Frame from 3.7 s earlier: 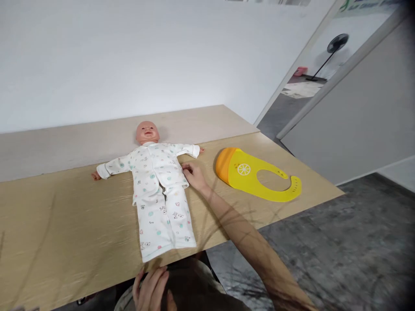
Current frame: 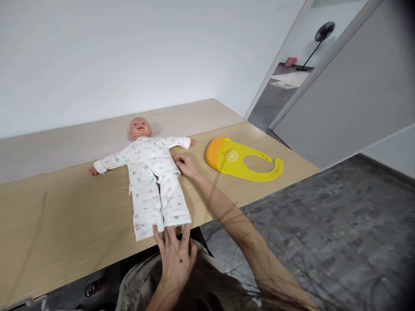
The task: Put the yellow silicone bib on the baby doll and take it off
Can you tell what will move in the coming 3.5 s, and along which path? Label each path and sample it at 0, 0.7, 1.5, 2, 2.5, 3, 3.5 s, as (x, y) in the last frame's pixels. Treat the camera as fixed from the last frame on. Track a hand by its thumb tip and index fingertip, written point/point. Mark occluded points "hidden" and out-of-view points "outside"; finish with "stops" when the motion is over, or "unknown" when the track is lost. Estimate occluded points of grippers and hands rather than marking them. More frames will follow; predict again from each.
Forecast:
left hand: (187, 236)/(187, 221) (166, 251)/(168, 236) (166, 240)/(162, 229) (167, 243)/(166, 229) (172, 237)/(174, 224) (175, 244)/(171, 226) (171, 236)/(172, 226)

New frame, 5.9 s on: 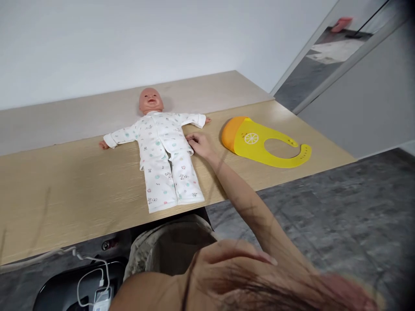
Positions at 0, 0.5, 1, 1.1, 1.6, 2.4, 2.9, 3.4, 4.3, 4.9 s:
yellow silicone bib: (259, 143) (259, 143) (259, 143) (259, 143) (259, 143) (259, 143) (259, 143) (258, 140) (254, 137) (225, 132)
right hand: (189, 141)/(185, 141) (189, 141)/(185, 140) (190, 141)/(184, 140) (189, 141)/(184, 140) (189, 141)/(184, 141) (202, 146)/(199, 146) (277, 162)/(277, 160) (287, 166)/(286, 162) (273, 141)/(272, 137) (276, 86)/(259, 86)

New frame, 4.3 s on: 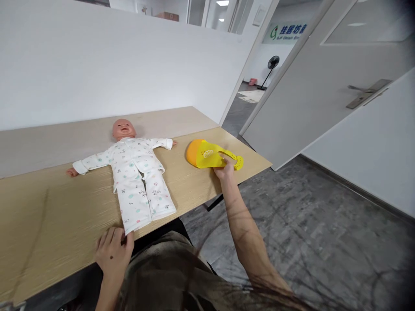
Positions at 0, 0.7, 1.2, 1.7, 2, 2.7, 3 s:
yellow silicone bib: (210, 155) (185, 153) (174, 182) (149, 168) (125, 148) (125, 143) (123, 140)
left hand: (129, 228)/(126, 241) (127, 187)/(129, 187) (108, 175)/(118, 181) (79, 167)/(97, 167) (91, 133)/(96, 134) (104, 132)/(105, 127) (94, 123)/(91, 108)
right hand: (223, 158)/(222, 155) (206, 125)/(199, 124) (177, 136)/(164, 128) (156, 115)/(142, 109) (131, 89)/(124, 94) (133, 105)/(132, 108) (141, 88)/(137, 88)

